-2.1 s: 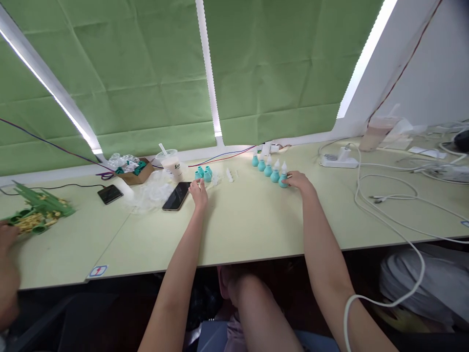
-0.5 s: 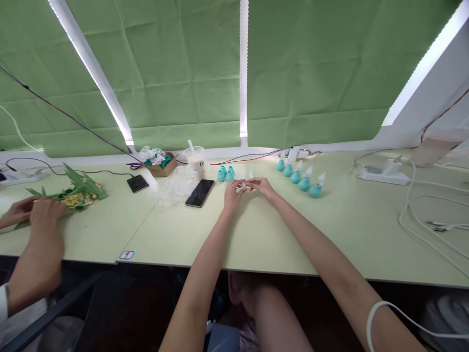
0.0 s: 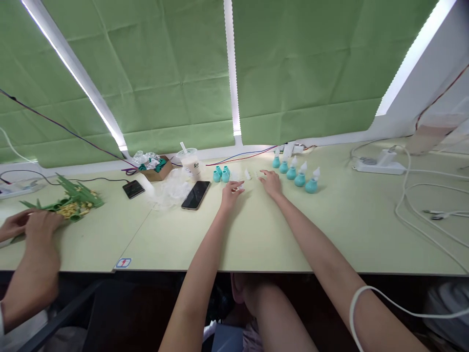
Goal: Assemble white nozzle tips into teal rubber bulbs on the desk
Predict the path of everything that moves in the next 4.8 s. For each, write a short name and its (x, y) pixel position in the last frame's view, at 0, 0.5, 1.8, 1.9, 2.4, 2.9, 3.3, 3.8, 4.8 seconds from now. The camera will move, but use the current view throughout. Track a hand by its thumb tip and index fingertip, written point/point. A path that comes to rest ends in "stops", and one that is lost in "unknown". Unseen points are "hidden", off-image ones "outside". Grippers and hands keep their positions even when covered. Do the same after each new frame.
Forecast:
white nozzle tip: (240, 188) (244, 190) (252, 191) (252, 192) (254, 190) (255, 191) (255, 190) stops
left hand: (243, 189)/(244, 182) (247, 193)/(245, 188) (253, 191)/(251, 192) (253, 191)/(252, 192) (253, 191)/(255, 192) (255, 192)/(257, 194) (254, 192)/(257, 192) (250, 187)/(252, 185) (252, 188)/(253, 185)
right hand: (260, 178)/(258, 172) (256, 179)/(253, 180) (252, 190)/(253, 189) (253, 190)/(253, 189) (255, 191)/(254, 189) (257, 192)/(255, 190) (256, 190)/(255, 189) (254, 184)/(253, 184) (256, 187)/(253, 186)

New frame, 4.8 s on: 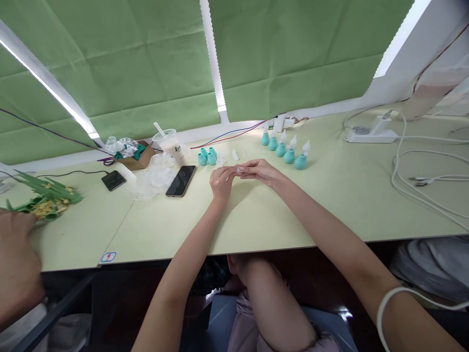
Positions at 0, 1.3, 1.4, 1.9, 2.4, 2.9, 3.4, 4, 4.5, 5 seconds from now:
white nozzle tip: (240, 169) (238, 171) (238, 170) (236, 166) (262, 159) (262, 162) stops
translucent nozzle collar: hidden hidden hidden hidden hidden hidden (211, 172) (217, 168) stops
left hand: (236, 170)/(238, 167) (235, 172)/(239, 170) (235, 172)/(239, 170) (235, 169)/(235, 167) (228, 168)/(223, 161) (222, 173)/(217, 164) (215, 171)/(213, 165) (218, 168)/(218, 164) (219, 168)/(219, 164) (221, 168)/(222, 164)
right hand: (240, 169)/(238, 168) (239, 172)/(239, 171) (239, 172)/(239, 170) (241, 164)/(234, 165) (257, 161)/(255, 162) (263, 163)/(261, 152) (220, 162)/(217, 160) (229, 159)/(228, 158) (230, 161)/(230, 163) (228, 158)/(230, 162)

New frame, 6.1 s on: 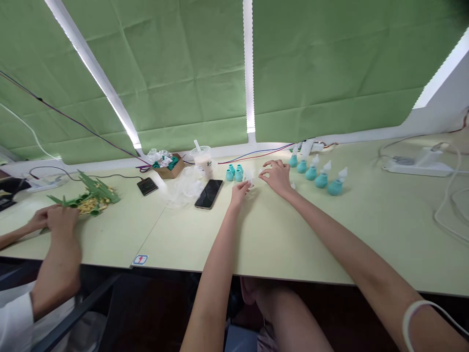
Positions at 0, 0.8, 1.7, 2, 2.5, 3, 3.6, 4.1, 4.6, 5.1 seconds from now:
white nozzle tip: (293, 185) hidden hidden hidden hidden hidden hidden (290, 186) (279, 189) (280, 193)
translucent nozzle collar: (250, 184) (269, 195) (271, 195) (272, 193) (272, 192) (273, 193) (273, 192) (270, 191) (272, 190) (275, 193)
left hand: (250, 182)/(253, 182) (271, 192)/(272, 197) (274, 193)/(276, 195) (274, 191)/(276, 192) (277, 193)/(276, 190) (277, 194)/(268, 189) (277, 197)/(272, 192) (274, 194)/(271, 189) (276, 193)/(273, 188) (279, 196)/(278, 193)
right hand: (260, 173)/(260, 177) (275, 191)/(273, 191) (272, 192)/(269, 190) (274, 191)/(270, 185) (275, 191)/(272, 188) (274, 194)/(275, 191) (277, 188)/(276, 185) (289, 188)/(286, 184) (278, 190)/(279, 187) (281, 195)/(281, 192)

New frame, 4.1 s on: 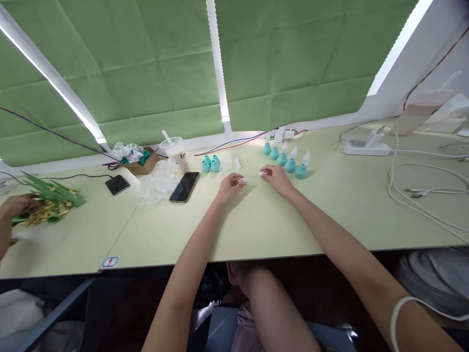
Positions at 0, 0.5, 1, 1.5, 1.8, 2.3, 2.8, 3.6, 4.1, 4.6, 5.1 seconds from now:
white nozzle tip: (262, 174) (250, 178) (251, 182) (248, 179) (247, 182) (249, 181) (251, 180) (259, 170) (260, 178) (257, 181) (257, 184)
translucent nozzle collar: (243, 181) (244, 179) (246, 183) (243, 181) (244, 185) (247, 182) (248, 182) (256, 172) (256, 180) (254, 183) (254, 185)
teal rubber bulb: (215, 167) (215, 167) (215, 167) (215, 167) (215, 167) (214, 165) (210, 163) (248, 176) (251, 183) stops
left hand: (246, 183)/(244, 178) (247, 183)/(246, 178) (249, 185)/(250, 182) (248, 181)/(247, 177) (247, 188)/(246, 174) (214, 164)/(215, 162) (214, 166)/(216, 160) (252, 176)/(252, 177) (255, 184)/(253, 182) (256, 185)/(253, 185) (260, 189)/(254, 190)
right hand: (261, 176)/(258, 173) (249, 179)/(250, 177) (251, 184)/(252, 181) (249, 179)/(246, 176) (252, 180)/(248, 179) (252, 177)/(249, 178) (252, 178)/(248, 178) (257, 172)/(256, 168) (260, 179)/(256, 179) (257, 181)/(254, 180) (256, 186)/(254, 186)

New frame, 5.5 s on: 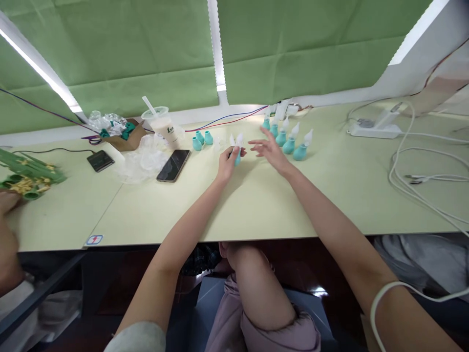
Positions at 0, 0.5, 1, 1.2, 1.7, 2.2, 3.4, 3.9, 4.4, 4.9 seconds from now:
white nozzle tip: (240, 140) (241, 141) (262, 133) (264, 126) (252, 133) (252, 120) (258, 120) stops
translucent nozzle collar: (239, 147) (241, 148) (260, 139) (261, 134) (252, 138) (253, 125) (257, 124) stops
teal rubber bulb: (237, 158) (243, 156) (257, 151) (257, 146) (251, 145) (253, 131) stops
white nozzle tip: hidden hidden hidden hidden (209, 149) (211, 147) (214, 144) (215, 144) (223, 147) (226, 152)
left hand: (239, 145)/(247, 152) (234, 148)/(242, 145) (194, 143)/(202, 144) (203, 143)/(208, 143) (208, 144)/(210, 143) (211, 145)/(214, 145) (214, 147)/(216, 147) (216, 147)/(216, 145) (224, 149)/(222, 143) (228, 154)/(228, 147)
right hand: (250, 149)/(251, 132) (241, 162)/(239, 153) (252, 150)/(255, 150) (256, 146)/(255, 145) (248, 147)/(251, 142) (252, 133)/(254, 130) (253, 134)/(261, 122) (234, 140)/(234, 142) (225, 145)/(224, 147) (241, 144)/(241, 142)

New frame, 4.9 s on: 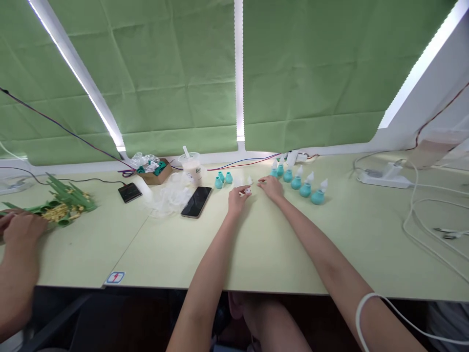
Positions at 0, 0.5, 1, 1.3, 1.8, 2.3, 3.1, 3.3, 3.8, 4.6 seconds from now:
white nozzle tip: (248, 191) (252, 195) (255, 196) (256, 197) (259, 198) (260, 199) (258, 196) (258, 196) (258, 197) (263, 199)
left hand: (249, 193)/(250, 186) (255, 199)/(252, 194) (257, 200)/(256, 195) (255, 200)/(255, 197) (257, 200)/(259, 198) (258, 200)/(261, 200) (258, 197)/(260, 197) (258, 197)/(260, 196) (257, 198)/(260, 199) (260, 198)/(264, 200)
right hand: (259, 183)/(258, 182) (257, 189)/(255, 189) (258, 195)/(257, 195) (258, 196)/(256, 197) (261, 198)/(260, 195) (263, 200)/(261, 198) (263, 196)/(261, 195) (263, 195)/(261, 194) (263, 198)/(261, 196) (265, 201)/(266, 196)

